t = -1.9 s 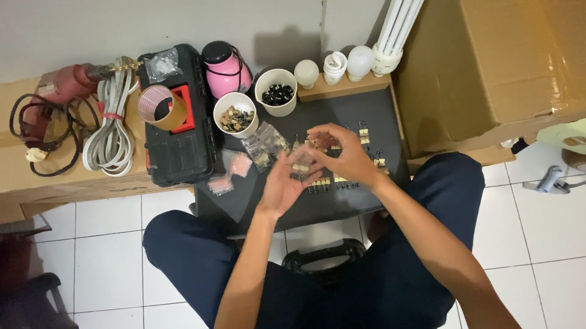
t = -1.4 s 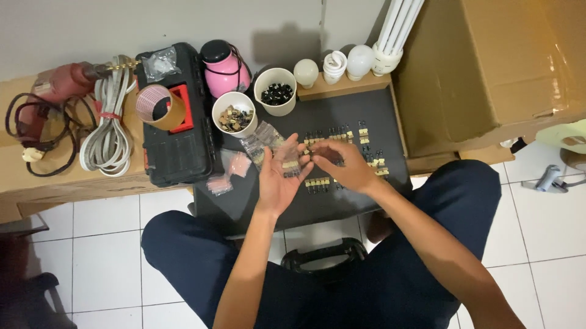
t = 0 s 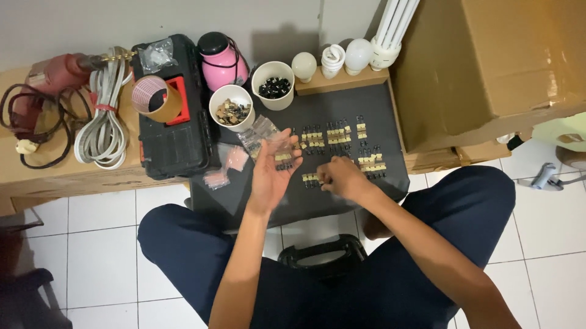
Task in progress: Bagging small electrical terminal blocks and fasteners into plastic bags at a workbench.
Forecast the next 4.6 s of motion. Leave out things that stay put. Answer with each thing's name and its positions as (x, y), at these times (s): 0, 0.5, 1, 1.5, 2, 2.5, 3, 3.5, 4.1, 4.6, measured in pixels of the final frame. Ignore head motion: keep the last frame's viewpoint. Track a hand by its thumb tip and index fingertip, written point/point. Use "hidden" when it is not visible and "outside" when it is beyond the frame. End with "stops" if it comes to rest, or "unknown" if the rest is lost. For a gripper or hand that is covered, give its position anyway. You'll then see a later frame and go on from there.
small clear plastic bag: (282, 154) (285, 153) (290, 155) (298, 157) stops
cream terminal block with black prongs: (323, 176) (327, 160) (319, 130) (307, 132) (298, 141) hidden hidden hidden hidden hidden
left hand: (262, 141)/(287, 131) (271, 142)/(291, 132) (279, 146)/(296, 137) (289, 148)/(309, 146) (290, 147)/(307, 143) (287, 145)/(305, 142) (300, 158)/(307, 134) (301, 163)/(307, 136) (301, 164)/(309, 141) (306, 166)/(311, 139)
right hand: (322, 190)/(327, 186) (329, 166)/(332, 165) (319, 131)/(325, 127) (306, 130)/(309, 125) (299, 143)/(295, 128) (301, 144)/(290, 137) (300, 152)/(285, 136) (304, 153)/(287, 141) (310, 150)/(286, 147) (301, 152)/(285, 132)

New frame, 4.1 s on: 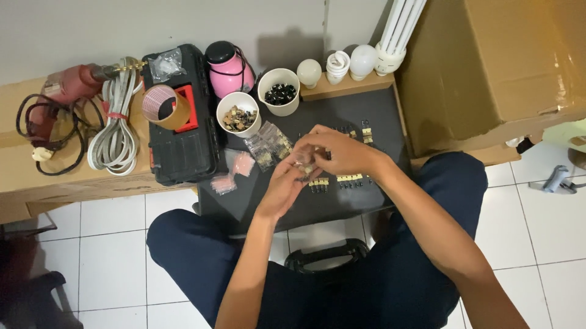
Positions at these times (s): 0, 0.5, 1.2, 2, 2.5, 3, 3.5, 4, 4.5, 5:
small clear plastic bag: (305, 162) (305, 161) (289, 158) (291, 158) (297, 159) (301, 162) (308, 163) (308, 163) (310, 165) (311, 167)
cream terminal block with black prongs: (326, 181) (326, 181) (326, 181) (325, 182) (332, 179) (333, 143) (317, 145) (310, 150) (313, 151) hidden
left hand: (308, 170)/(315, 147) (313, 171)/(318, 144) (270, 148)/(294, 137) (275, 147)/(297, 138) (288, 150)/(304, 143) (289, 151)/(309, 147) (299, 152)/(319, 152) stops
right hand: (317, 156)/(293, 153) (308, 157)/(292, 138) (321, 163)/(318, 156) (326, 194)/(329, 181) (335, 191)/(341, 186) (335, 145)/(344, 142) (321, 142)/(321, 137) (316, 149)/(314, 144) (319, 148)/(318, 137) (316, 152)/(308, 142)

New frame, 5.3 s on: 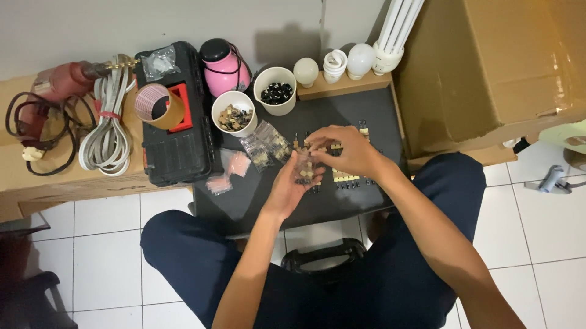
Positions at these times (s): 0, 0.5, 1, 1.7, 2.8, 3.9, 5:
small clear plastic bag: (306, 167) (308, 167) (308, 164) (311, 162) (320, 169) (316, 172) (306, 170)
left hand: (297, 153)/(315, 155) (315, 164)/(318, 151) (320, 168)/(324, 149) (319, 171)/(322, 150) (319, 180)/(326, 154) (316, 172)/(327, 150) (294, 154)/(314, 146)
right hand: (311, 154)/(306, 141) (315, 160)/(307, 148) (319, 156)/(304, 148) (319, 159)/(312, 148) (330, 157)/(325, 152) (320, 168)/(310, 155) (307, 161)/(300, 142)

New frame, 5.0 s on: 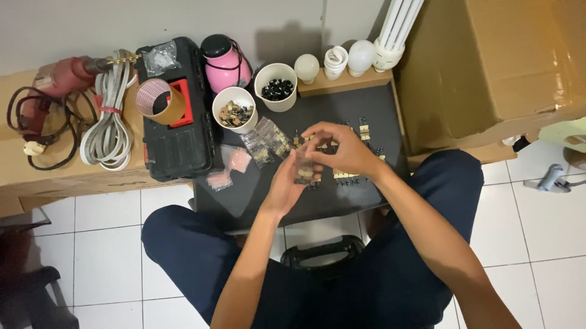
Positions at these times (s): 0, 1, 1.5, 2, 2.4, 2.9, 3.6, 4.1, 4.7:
small clear plastic bag: (306, 165) (288, 154) (292, 157) (301, 160) (309, 165) (315, 167) (315, 166) stops
cream terminal block with black prongs: (318, 178) (317, 178) (324, 177) (331, 138) (323, 138) (315, 152) hidden hidden hidden
left hand: (294, 150)/(314, 143) (273, 145)/(295, 135) (276, 146)/(299, 137) (287, 150)/(310, 145) (298, 152)/(320, 150) (308, 155)/(327, 157) (315, 161)/(327, 150) (319, 168)/(325, 151) (317, 165)/(324, 146)
right hand: (307, 157)/(300, 137) (318, 189)/(322, 177) (328, 191)/(329, 184) (333, 144)/(335, 139) (328, 140)/(321, 135) (321, 154)/(316, 151) (321, 158)/(312, 148) (320, 155)/(312, 148) (320, 153)/(305, 142)

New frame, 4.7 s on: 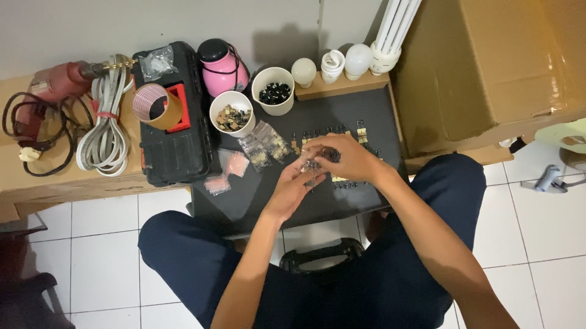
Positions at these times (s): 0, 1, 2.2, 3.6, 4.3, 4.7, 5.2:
small clear plastic bag: (310, 167) (283, 158) (301, 167) (305, 169) (307, 169) (308, 170) (308, 164)
cream terminal block with black prongs: hidden (311, 183) (323, 145) (304, 154) hidden hidden hidden
left hand: (315, 170)/(322, 151) (263, 146)/(283, 134) (291, 154)/(311, 151) (308, 168)/(319, 158) (309, 171)/(320, 164) (306, 169)/(321, 163) (313, 172)/(325, 162)
right hand: (317, 158)/(302, 147) (313, 190)/(313, 178) (327, 148)/(323, 143) (312, 162)/(305, 146) (311, 163)/(301, 147) stops

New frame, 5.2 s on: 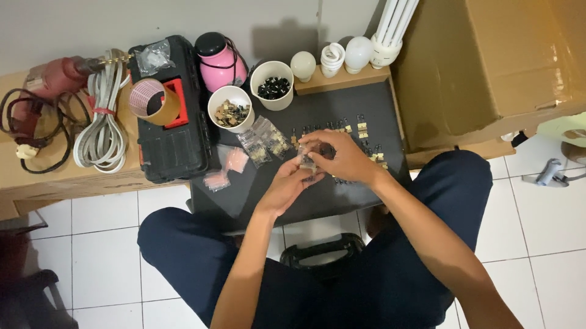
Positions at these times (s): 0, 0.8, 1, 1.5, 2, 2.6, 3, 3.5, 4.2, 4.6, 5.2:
small clear plastic bag: (308, 160) (300, 159) (291, 156) (285, 155) (289, 155) (299, 157) (305, 162) (308, 162) (307, 163) (305, 161) (302, 160)
cream terminal block with black prongs: hidden hidden (305, 179) (304, 178) (305, 146) (326, 137) (322, 134) (308, 142) hidden hidden hidden
left hand: (313, 168)/(325, 158) (289, 150)/(310, 144) (275, 145)/(298, 137) (269, 145)/(289, 134) (277, 149)/(294, 135) (297, 161)/(308, 141) (302, 162)/(314, 145) (304, 161)/(310, 145) (307, 164)/(315, 147) (303, 162)/(312, 144) (302, 160)/(307, 141)
right hand: (311, 155)/(300, 141) (312, 143)/(309, 121) (314, 146)/(306, 135) (306, 188)/(311, 182) (310, 165)/(308, 158) (327, 138)/(330, 129) (321, 133)/(326, 119) (310, 141)/(311, 134) (308, 153)/(306, 133) (308, 152)/(300, 133) (304, 154)/(293, 134)

